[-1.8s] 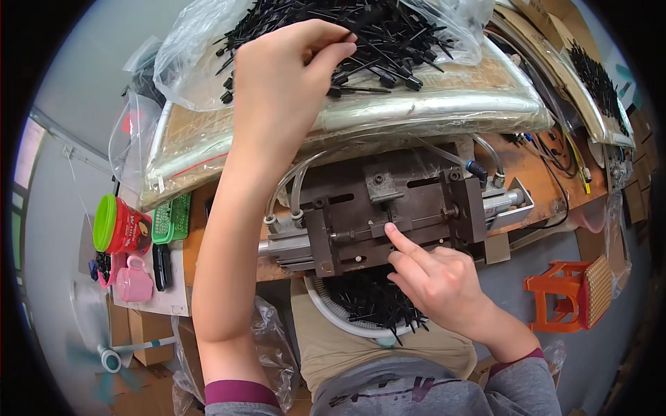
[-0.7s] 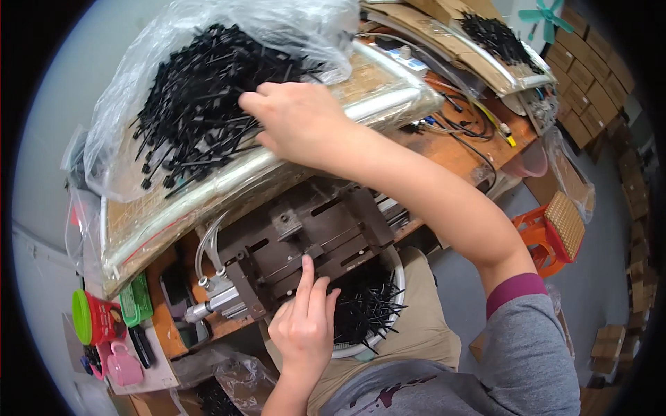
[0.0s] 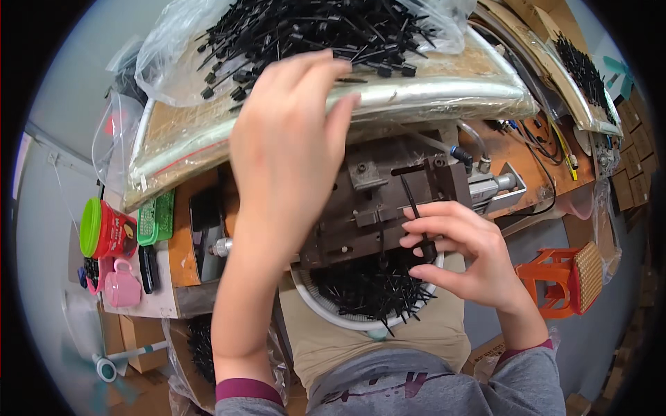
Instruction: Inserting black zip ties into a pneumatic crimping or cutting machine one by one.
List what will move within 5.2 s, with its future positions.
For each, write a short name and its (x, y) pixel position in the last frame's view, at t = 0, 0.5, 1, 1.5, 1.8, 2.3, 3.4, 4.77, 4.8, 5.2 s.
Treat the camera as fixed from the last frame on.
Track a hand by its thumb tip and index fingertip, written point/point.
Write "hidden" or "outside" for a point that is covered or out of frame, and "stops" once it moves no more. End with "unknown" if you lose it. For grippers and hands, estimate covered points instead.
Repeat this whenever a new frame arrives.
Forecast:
black zip tie: (417, 218) (381, 215) (376, 209) hidden hidden hidden hidden hidden hidden hidden
black zip tie: hidden (346, 104) (341, 154) (375, 209) (377, 202) hidden hidden hidden hidden hidden
bunch of black zip ties: hidden hidden hidden hidden (389, 59) (376, 73) (433, 76) (440, 240) (440, 239) (444, 231)
left hand: (350, 98)/(342, 70) (358, 103)/(345, 91) (344, 209)/(345, 168) (387, 270)/(385, 254) (386, 265)/(385, 249) (360, 114)/(352, 73) (391, 277)/(389, 261) (405, 293)/(414, 269) (405, 299)/(417, 275) (386, 271)/(388, 250)
right hand: (415, 264)/(411, 229) (399, 275)/(390, 256) (391, 253)/(387, 225) (367, 67)/(354, 47) (403, 65)/(395, 50) (397, 74)/(389, 70) (440, 77)/(422, 63) (423, 249)/(430, 245) (420, 252)/(422, 244) (438, 237)/(429, 219)

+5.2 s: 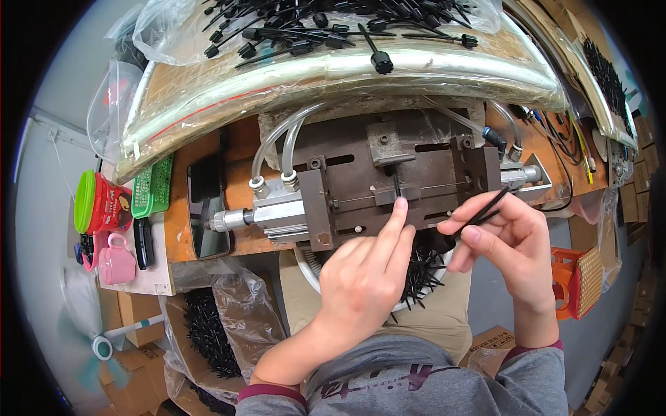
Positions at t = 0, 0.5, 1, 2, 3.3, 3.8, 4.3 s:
bunch of black zip ties: (473, 220) (455, 239) (469, 233) (401, 182) hidden hidden hidden
black zip tie: (399, 189) (403, 208) hidden hidden hidden hidden hidden
black zip tie: (376, 51) (376, 51) (376, 51) (440, 151) (399, 190) (396, 179) hidden
black zip tie: (444, 38) (444, 38) (444, 38) (444, 38) (438, 42) (459, 123) (399, 183)
left hand: (401, 256)/(408, 234) (423, 290)/(433, 268) (404, 256)/(404, 233) (409, 254)/(406, 231) (407, 258)/(404, 240) (404, 234)/(396, 211) (332, 28)/(341, 21)
right hand: (467, 226)/(458, 205) (449, 232)/(440, 225) (467, 231)/(464, 216) (433, 198)/(443, 171) (467, 54)/(457, 39) (469, 175)/(470, 146) (417, 251)/(418, 243)

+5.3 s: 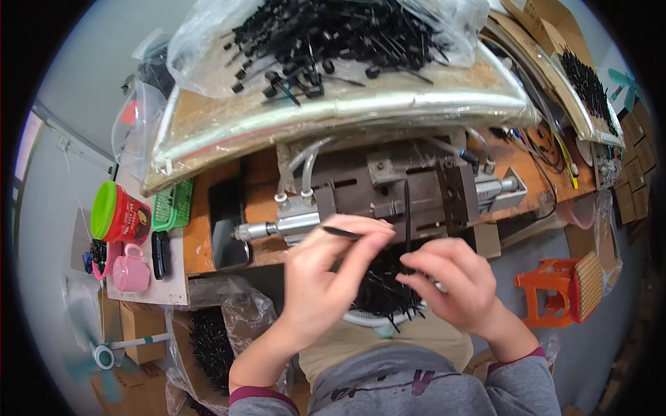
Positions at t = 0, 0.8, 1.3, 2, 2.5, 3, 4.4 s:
black zip tie: (408, 229) (391, 198) hidden hidden hidden hidden hidden
black zip tie: (349, 234) (370, 243) (394, 199) hidden hidden hidden hidden
black zip tie: hidden hidden (407, 74) (389, 208) (393, 198) hidden hidden
black zip tie: hidden hidden hidden hidden (400, 87) (415, 151) (393, 205)
left hand: (375, 237)/(384, 233) (377, 281)/(370, 246) (402, 259)/(400, 242) (394, 258)/(392, 235) (401, 259)/(400, 243) (415, 227)/(396, 177) (394, 263)/(397, 247)
right hand: (409, 277)/(411, 258) (404, 240)/(405, 215) (428, 71)/(421, 64) (396, 60)/(405, 46) (370, 66)/(388, 67) (416, 119)/(405, 138) (381, 85)/(386, 76)

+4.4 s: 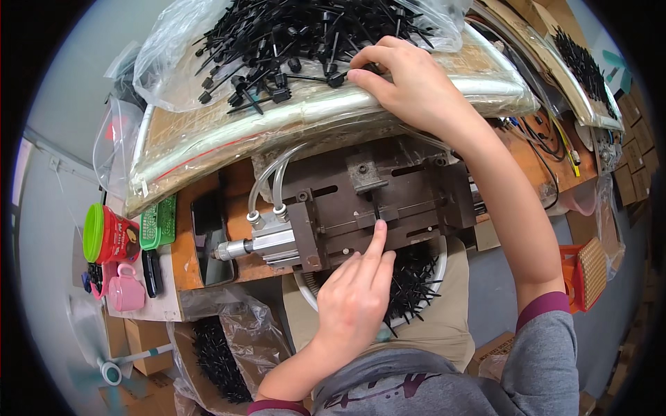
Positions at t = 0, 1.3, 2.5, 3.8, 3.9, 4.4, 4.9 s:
black zip tie: hidden hidden hidden (370, 204) (370, 203) (378, 229) hidden
black zip tie: hidden hidden hidden (360, 82) (363, 79) (318, 142) (376, 209)
left hand: (381, 273)/(383, 257) (336, 79)/(326, 71) (388, 272)/(387, 247) (328, 76)/(328, 63) (330, 77)/(330, 64) (329, 185)/(318, 172) (389, 271)/(386, 256)
right hand: (352, 77)/(358, 67) (390, 265)/(395, 255) (380, 83)/(375, 61) (388, 261)/(395, 260) (389, 263)/(394, 259) (371, 80)/(361, 65) (328, 70)/(315, 65)

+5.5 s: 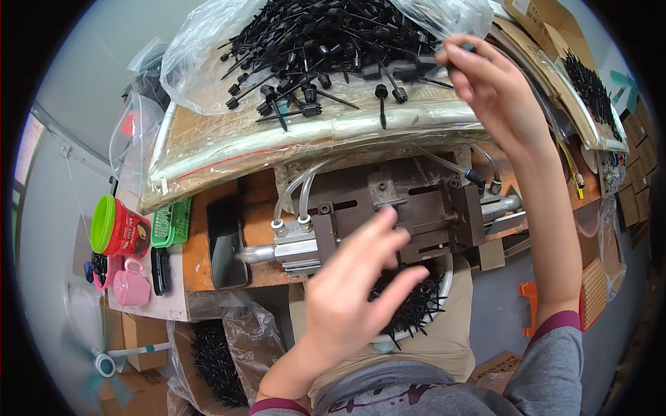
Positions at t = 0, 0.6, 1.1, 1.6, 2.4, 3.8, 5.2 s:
bunch of black zip ties: (429, 67) (477, 208) (460, 258) (471, 220) (455, 274) (442, 270) (390, 223)
left hand: (405, 269)/(396, 237) (400, 297)/(398, 274) (411, 287)/(408, 259) (402, 290)/(400, 272) (432, 343)/(433, 305) (428, 299)/(418, 268) (372, 91)/(378, 79)
right hand: (458, 49)/(444, 40) (496, 181)/(482, 167) (476, 236)/(463, 219) (481, 209)/(474, 187) (464, 242)/(453, 218) (444, 290)/(441, 265) (412, 284)/(401, 266)

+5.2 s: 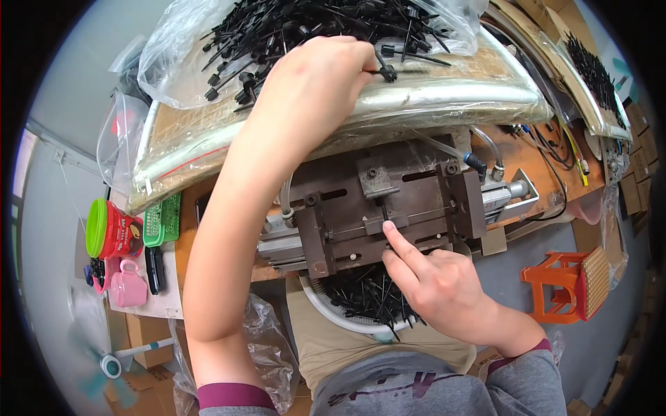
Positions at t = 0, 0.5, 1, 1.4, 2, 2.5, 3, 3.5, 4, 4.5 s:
black zip tie: (371, 71) (387, 197) (389, 209) (377, 229) hidden hidden hidden hidden hidden hidden
black zip tie: hidden hidden (369, 16) (460, 80) (461, 191) (438, 227) (388, 212) hidden hidden hidden
black zip tie: hidden hidden (332, 99) (332, 99) (332, 99) (332, 99) (358, 196) (357, 214) (352, 221) (384, 213)
left hand: (360, 69)/(367, 56) (396, 276)/(395, 250) (399, 273)/(395, 255) (394, 259)/(365, 203) (396, 284)/(395, 266) (391, 248)/(388, 219) (339, 179)/(344, 164) (350, 312)/(345, 302) (360, 317)/(359, 310) (388, 87)/(376, 68)
right hand: (410, 277)/(397, 258) (387, 11)/outside (378, 29)/(376, 18) (441, 96)/(424, 96) (462, 195)/(442, 172) (433, 276)/(440, 250) (406, 270)/(407, 267) (400, 297)/(399, 274) (378, 268)/(368, 247) (411, 276)/(408, 266)

